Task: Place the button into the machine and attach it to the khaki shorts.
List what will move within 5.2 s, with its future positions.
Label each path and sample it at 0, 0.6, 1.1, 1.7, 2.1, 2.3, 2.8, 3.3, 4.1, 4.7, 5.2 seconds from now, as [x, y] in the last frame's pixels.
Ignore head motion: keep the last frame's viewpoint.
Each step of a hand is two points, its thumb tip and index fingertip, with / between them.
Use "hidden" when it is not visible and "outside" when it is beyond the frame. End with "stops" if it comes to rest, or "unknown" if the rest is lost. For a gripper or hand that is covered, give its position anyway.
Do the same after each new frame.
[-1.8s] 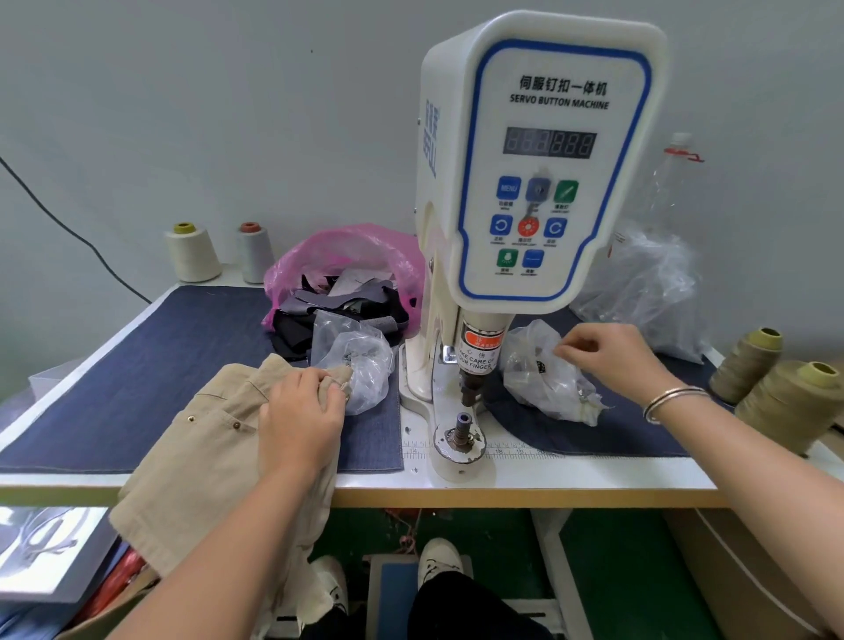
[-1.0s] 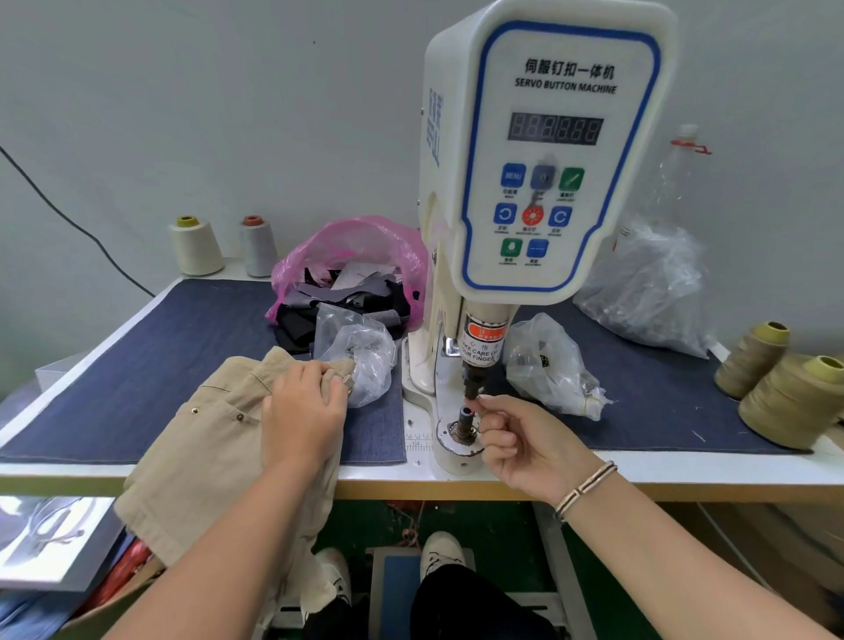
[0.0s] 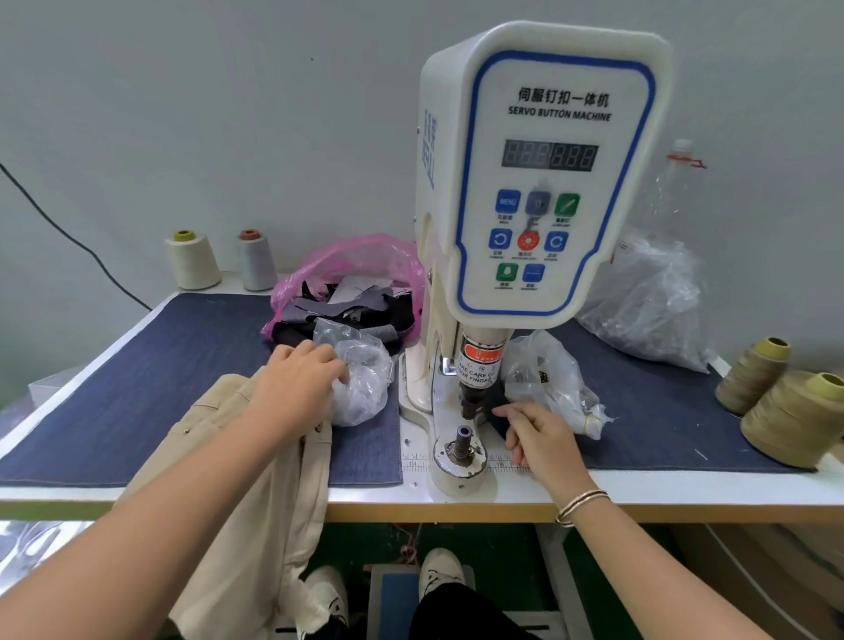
small metal button: hidden hidden hidden hidden hidden hidden [455, 441] [465, 429] [466, 426] hidden hidden
left hand: [319, 384]/[339, 380] [335, 370]/[347, 379] [331, 375]/[355, 381] [338, 365]/[346, 364] [366, 355]/[368, 349] [422, 411]/[426, 414] [459, 447]/[466, 453] [318, 420]/[323, 426] [322, 425]/[326, 428] [334, 295]/[352, 288] [350, 307]/[355, 315]
right hand: [512, 412]/[493, 412] [509, 413]/[491, 411] [507, 412]/[491, 411] [508, 412]/[492, 411] [522, 417]/[511, 402] [449, 450]/[443, 434] [455, 445]/[449, 441] [466, 429]/[464, 434] [476, 430]/[462, 418] [504, 418]/[494, 415] [503, 419]/[493, 415]

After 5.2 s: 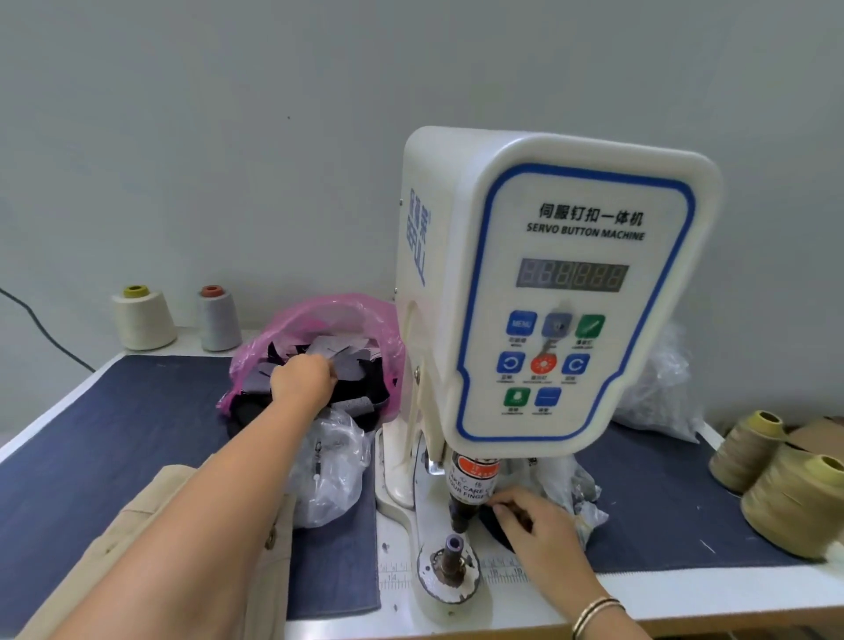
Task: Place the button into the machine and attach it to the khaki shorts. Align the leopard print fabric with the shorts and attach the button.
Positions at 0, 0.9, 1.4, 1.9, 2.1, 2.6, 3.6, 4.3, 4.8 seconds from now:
khaki shorts: [198, 554] [198, 554] [198, 554] [198, 554] [198, 554] [198, 554] outside [163, 563] [241, 588]
leopard print fabric piece: hidden hidden hidden [322, 384] [325, 382] [310, 360] outside outside outside
left hand: [322, 374]/[327, 382] [325, 366]/[326, 372] [323, 394]/[317, 396] [273, 359]/[282, 327] [302, 392]/[270, 373] [296, 319]/[298, 323] [172, 557]/[122, 567] [203, 305]/[224, 299] [313, 539]/[298, 557]
right hand: [494, 510]/[484, 509] [494, 510]/[484, 511] [494, 514]/[484, 511] [494, 507]/[486, 510] [494, 509]/[483, 508] [507, 541]/[496, 538] [322, 632]/[323, 630] [372, 624]/[372, 626] outside

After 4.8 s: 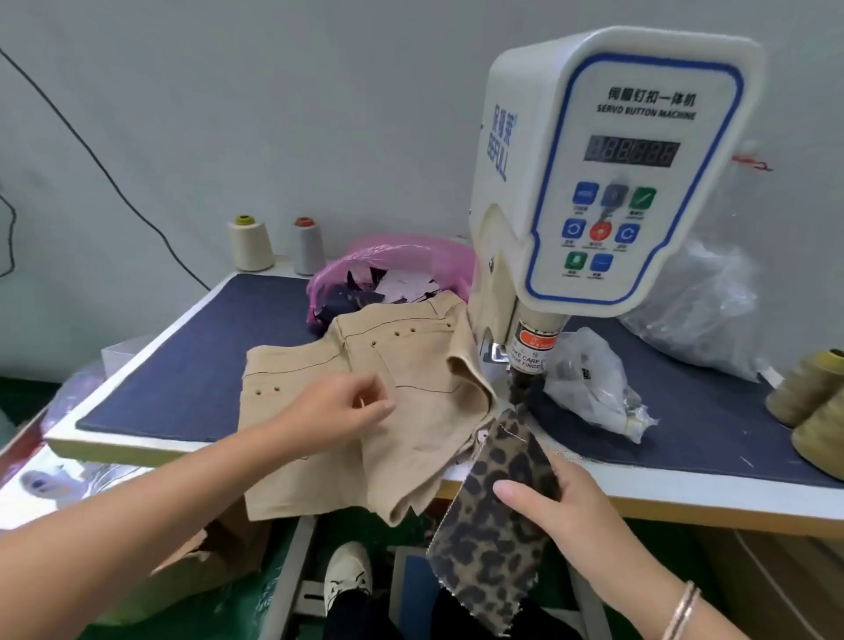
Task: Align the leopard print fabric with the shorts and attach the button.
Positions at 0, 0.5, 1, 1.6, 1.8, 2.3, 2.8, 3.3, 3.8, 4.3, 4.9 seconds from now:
khaki shorts: [369, 396] [369, 396] [369, 396] [366, 397] [363, 397] [374, 406] [367, 426] [370, 420] [363, 427] [419, 462] [617, 590]
leopard print fabric piece: [496, 517] [399, 416] [425, 441] [419, 443] [410, 453] [419, 466] [419, 456] [417, 451] [420, 437] [467, 347] [565, 452]
left hand: [398, 398]/[386, 410] [402, 406]/[405, 383] [421, 433]/[430, 402] [413, 417]/[424, 384] [447, 391]/[449, 373] [464, 412]/[492, 423] [442, 383]/[442, 394] [455, 370]/[443, 380] [446, 406]/[438, 392] [488, 307]/[450, 295] [471, 462]/[470, 455]
right hand: [487, 475]/[482, 460] [448, 453]/[456, 432] [428, 452]/[431, 445] [414, 456]/[410, 460] [407, 461]/[413, 467] [417, 458]/[424, 457] [400, 458]/[415, 452] [418, 447]/[414, 469] [424, 425]/[434, 428] [497, 396]/[483, 399] [670, 489]/[602, 461]

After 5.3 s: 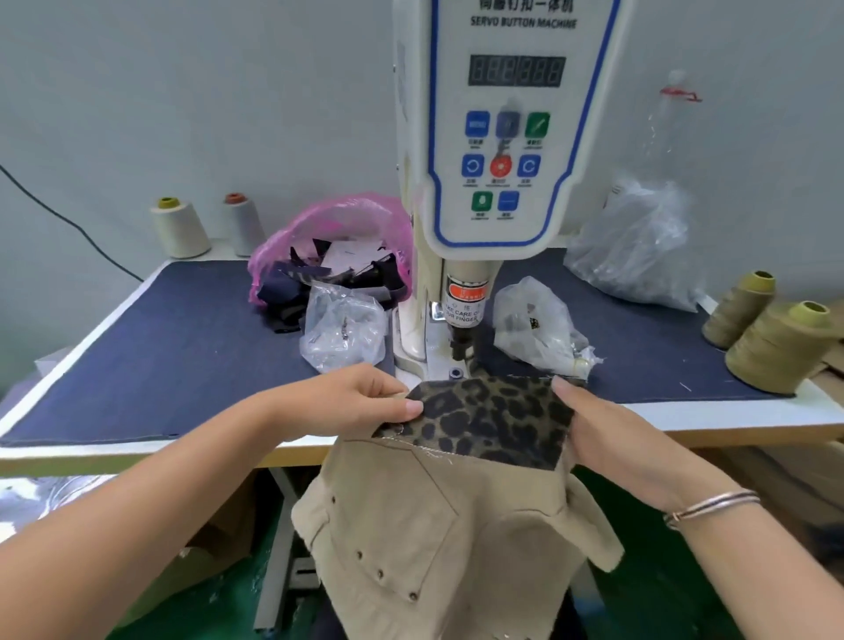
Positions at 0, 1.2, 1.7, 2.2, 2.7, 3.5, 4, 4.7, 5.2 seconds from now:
khaki shorts: [448, 528] [452, 511] [417, 478] [411, 466] [414, 464] [405, 469] [406, 464] [423, 485] [419, 496]
leopard print fabric piece: [484, 420] [453, 417] [407, 382] [404, 368] [404, 380] [399, 381] [400, 383] [437, 406] [484, 443]
left hand: [430, 408]/[373, 422] [393, 397]/[397, 420] [348, 363]/[347, 389] [345, 351]/[338, 369] [345, 365]/[340, 380] [335, 367]/[326, 378] [330, 364]/[325, 378] [364, 378]/[357, 399] [422, 402]/[410, 413]
right hand: [540, 390]/[504, 392] [505, 411]/[495, 411] [471, 369]/[468, 357] [478, 359]/[491, 350] [481, 363]/[495, 359] [475, 368]/[494, 361] [476, 370]/[494, 357] [514, 402]/[530, 381] [534, 310]/[530, 327]

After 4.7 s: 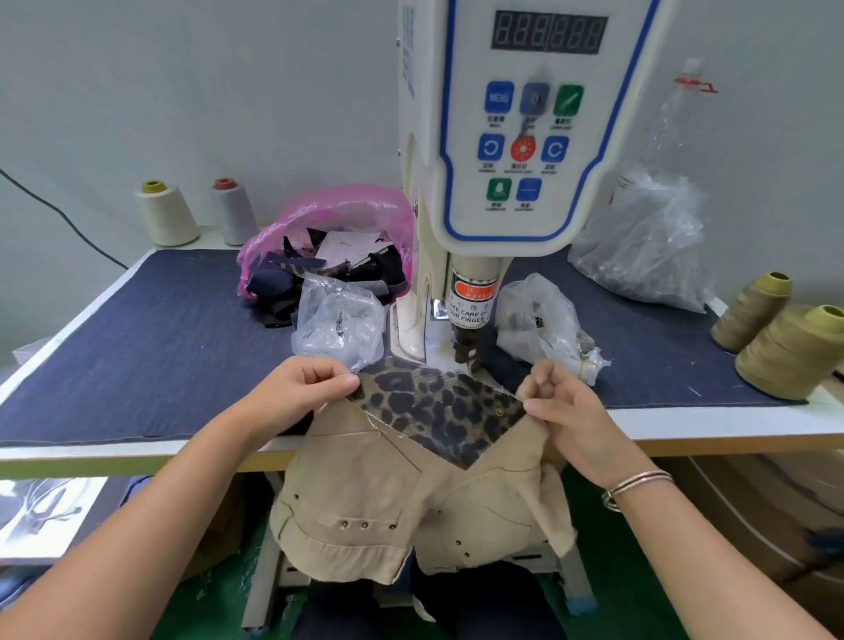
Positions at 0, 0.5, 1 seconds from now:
khaki shorts: [422, 495] [417, 505] [399, 521]
leopard print fabric piece: [438, 410] [486, 449] [472, 453]
left hand: [360, 379]/[353, 401] [421, 405]/[408, 416] [417, 406]/[405, 414]
right hand: [519, 406]/[536, 385] [540, 309]/[535, 326] [534, 334]/[536, 322]

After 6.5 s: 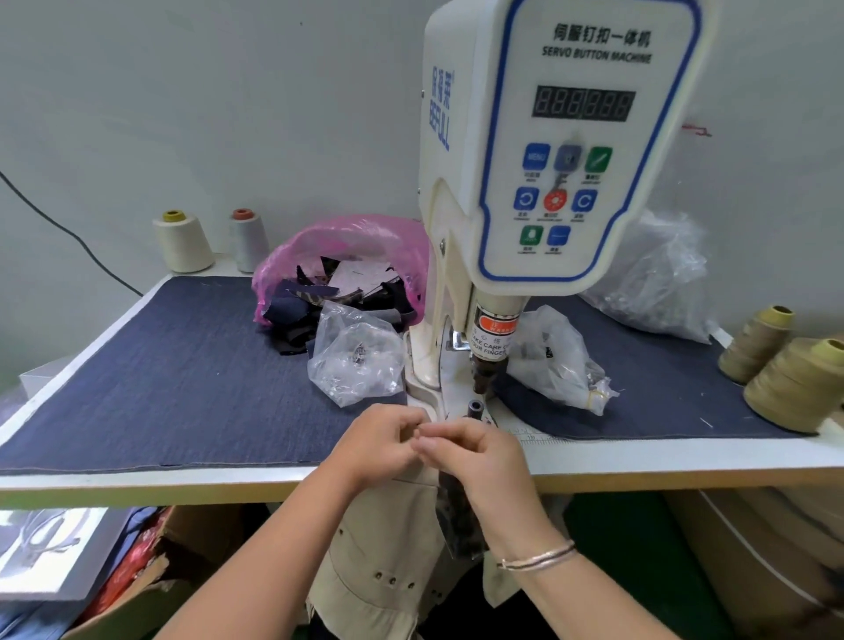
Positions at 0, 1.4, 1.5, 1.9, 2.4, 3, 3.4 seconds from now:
khaki shorts: [396, 548] [396, 547] [393, 543] [417, 535] [459, 514] [466, 515] [466, 515]
leopard print fabric piece: [458, 515] [475, 496] [480, 495] [510, 461] [522, 428] stops
left hand: [427, 441]/[427, 444] [435, 432]/[424, 447] [438, 434]/[423, 454] [465, 412]/[450, 434] [468, 398]/[452, 419] [460, 399]/[452, 409] [460, 397]/[454, 410]
right hand: [412, 442]/[411, 431] [483, 401]/[475, 395] [498, 407]/[488, 397] [505, 438]/[488, 441] [509, 404]/[500, 387] [521, 391]/[516, 367] [523, 392]/[521, 373]

